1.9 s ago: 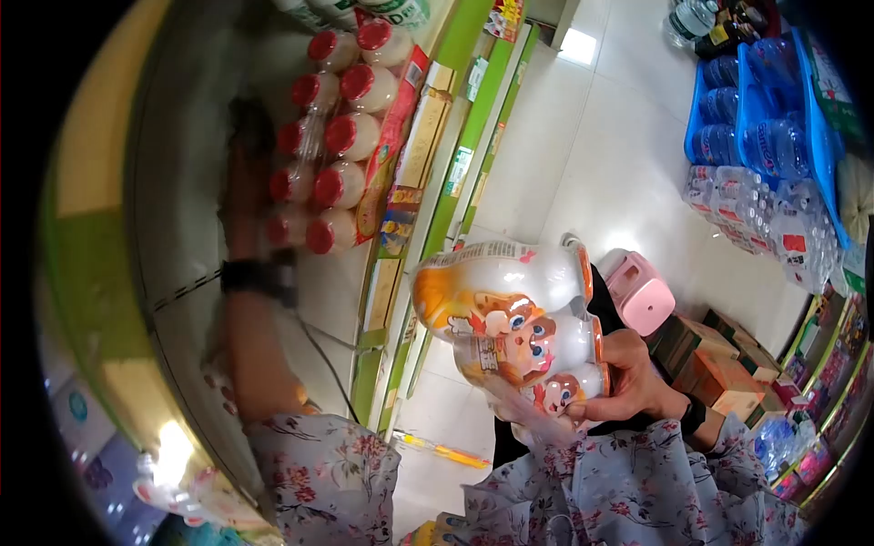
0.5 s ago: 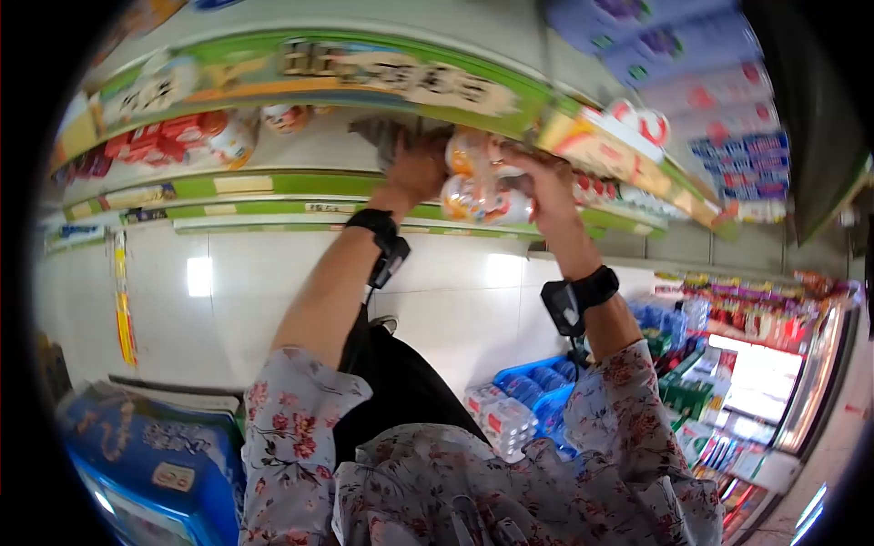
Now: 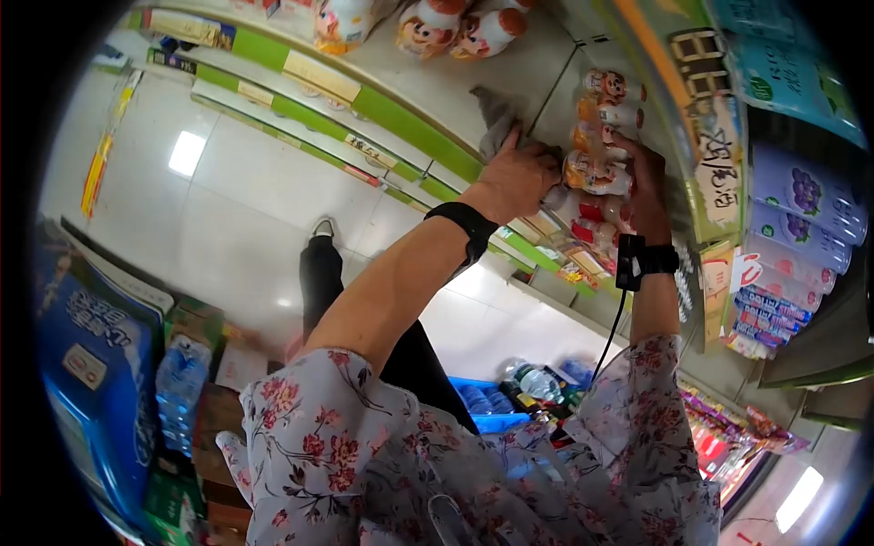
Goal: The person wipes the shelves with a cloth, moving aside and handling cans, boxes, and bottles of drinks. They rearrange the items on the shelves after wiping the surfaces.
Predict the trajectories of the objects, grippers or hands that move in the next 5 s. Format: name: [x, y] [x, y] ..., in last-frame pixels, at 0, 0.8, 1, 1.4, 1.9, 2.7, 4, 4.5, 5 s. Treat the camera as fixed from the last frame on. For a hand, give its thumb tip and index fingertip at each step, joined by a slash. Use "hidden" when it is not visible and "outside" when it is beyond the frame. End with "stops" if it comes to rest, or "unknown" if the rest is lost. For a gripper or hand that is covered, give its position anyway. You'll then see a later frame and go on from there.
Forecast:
multipack of white bottles with orange caps: [604, 134] [597, 119] [587, 147] [568, 157] [589, 164] [555, 155] [569, 169] stops
gray cloth: [508, 134] [491, 80] [500, 47] [482, 78] [501, 129] [530, 217] [641, 359] [738, 288] [745, 312]
left hand: [530, 195]/[554, 180] [557, 123]/[549, 82] [571, 85]/[559, 47] [551, 83]/[541, 60] [515, 115]/[498, 109] [552, 207]/[558, 201] [644, 375]/[644, 336] [628, 367]/[627, 343] [545, 280]/[550, 250]
right hand: [615, 150]/[618, 140] [600, 125]/[600, 119] [606, 137]/[607, 129] [607, 161]/[606, 149] [594, 170]/[594, 147] [609, 205]/[607, 163] [686, 386]/[693, 357] [752, 324]/[765, 316] [761, 341]/[780, 336]

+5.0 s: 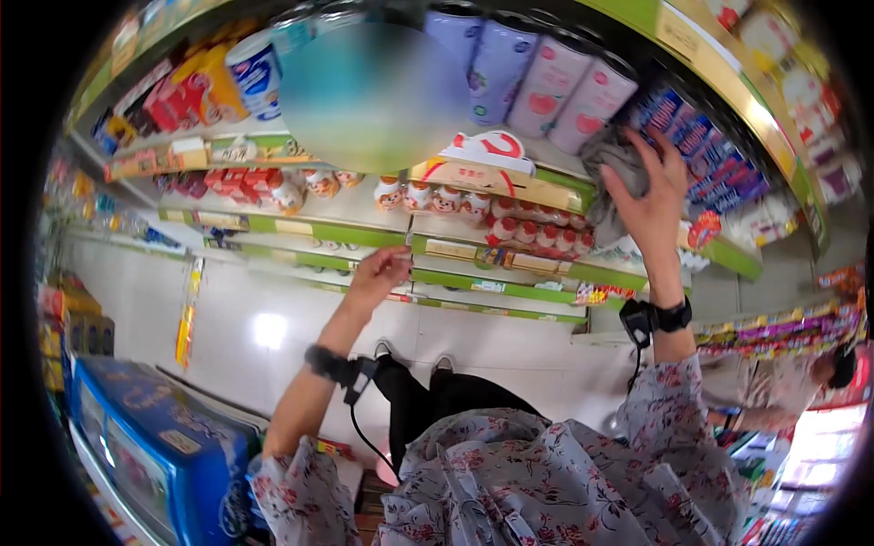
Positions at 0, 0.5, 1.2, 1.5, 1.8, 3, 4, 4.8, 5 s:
multipack of white bottles with orange caps: [432, 199] [438, 197] [432, 199] [439, 195] [439, 195] [439, 195] [424, 199] [358, 201] [358, 201]
multipack of white bottles with orange caps: [350, 177] [350, 177] [350, 177] [350, 177] [336, 154] [412, 163] [396, 170] [267, 192] [267, 192]
left hand: [404, 265]/[408, 249] [403, 194]/[385, 173] [350, 210]/[335, 191] [318, 203]/[299, 193] [317, 188]/[302, 180] [326, 200]/[303, 186] [354, 216]/[334, 201] [227, 267]/[224, 260] [187, 286]/[184, 282]
right hand: [615, 168]/[631, 141] [475, 235]/[479, 196] [443, 220]/[449, 184] [400, 183]/[399, 156] [333, 164]/[346, 147] [448, 181]/[443, 155] [429, 181]/[427, 161] [307, 203]/[313, 189] [230, 227]/[233, 215]

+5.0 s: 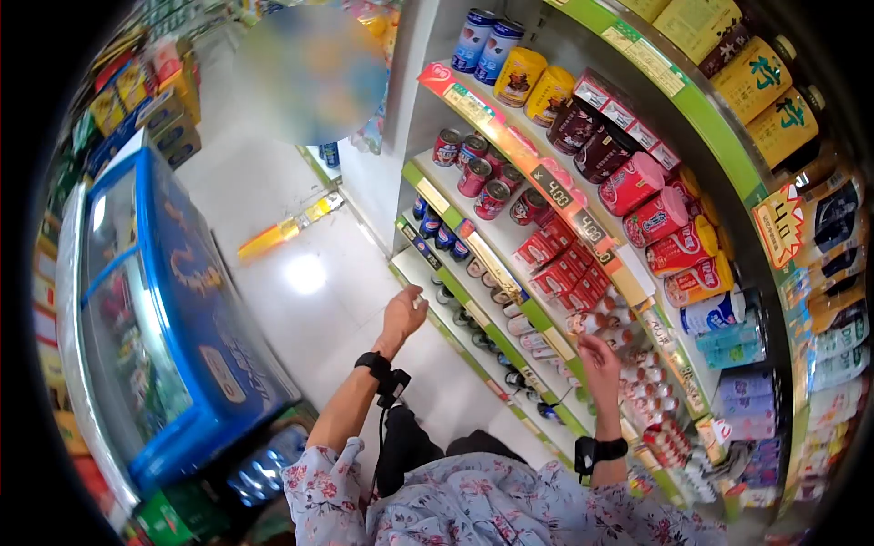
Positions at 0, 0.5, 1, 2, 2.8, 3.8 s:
red can with white lettering: [447, 147] [447, 147] [439, 152] [457, 167] stops
left hand: [428, 303]/[421, 289] [428, 205]/[422, 189] [438, 162]/[437, 140] [455, 176]/[462, 154] [474, 185]/[496, 164] [473, 179]/[495, 172]
right hand: [584, 351]/[585, 338] [512, 259]/[521, 243] [481, 210]/[492, 208] [477, 205]/[508, 210] stops

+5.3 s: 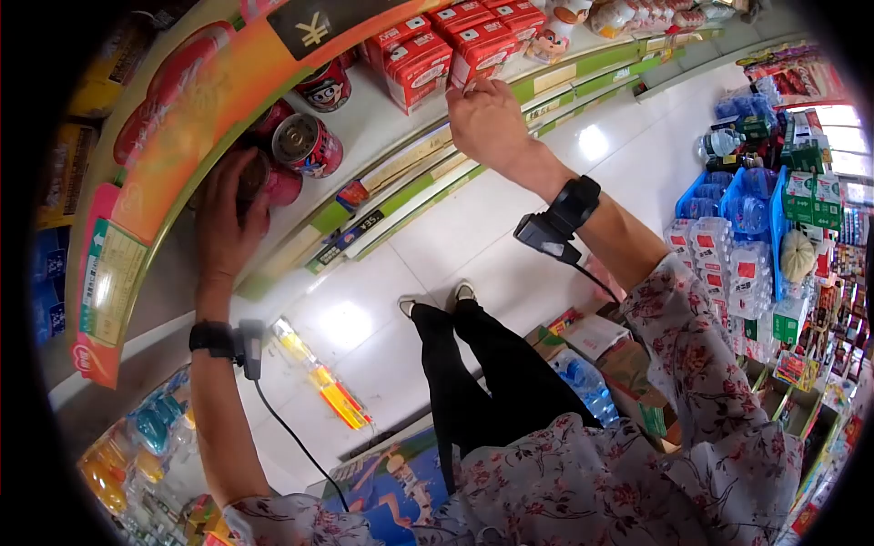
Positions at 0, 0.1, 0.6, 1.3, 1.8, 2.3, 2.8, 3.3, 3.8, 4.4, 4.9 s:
left hand: [259, 194]/[250, 151] [260, 192]/[250, 150] [264, 190]/[252, 149] [195, 164]/[187, 149] [215, 147]/[203, 127] [220, 156]/[211, 139] [220, 151]/[208, 134] [207, 155]/[197, 141] [204, 101]/[191, 100] [230, 82]/[212, 75] [196, 113]/[184, 102]
right hand: [461, 119]/[464, 111] [463, 125]/[462, 117] [446, 148]/[438, 135] [340, 104]/[341, 69] [231, 127]/[234, 89] [258, 113]/[263, 77] [251, 129]/[259, 88] [256, 124]/[269, 89] [335, 117]/[341, 125] [330, 120]/[337, 124] [328, 122]/[337, 123]

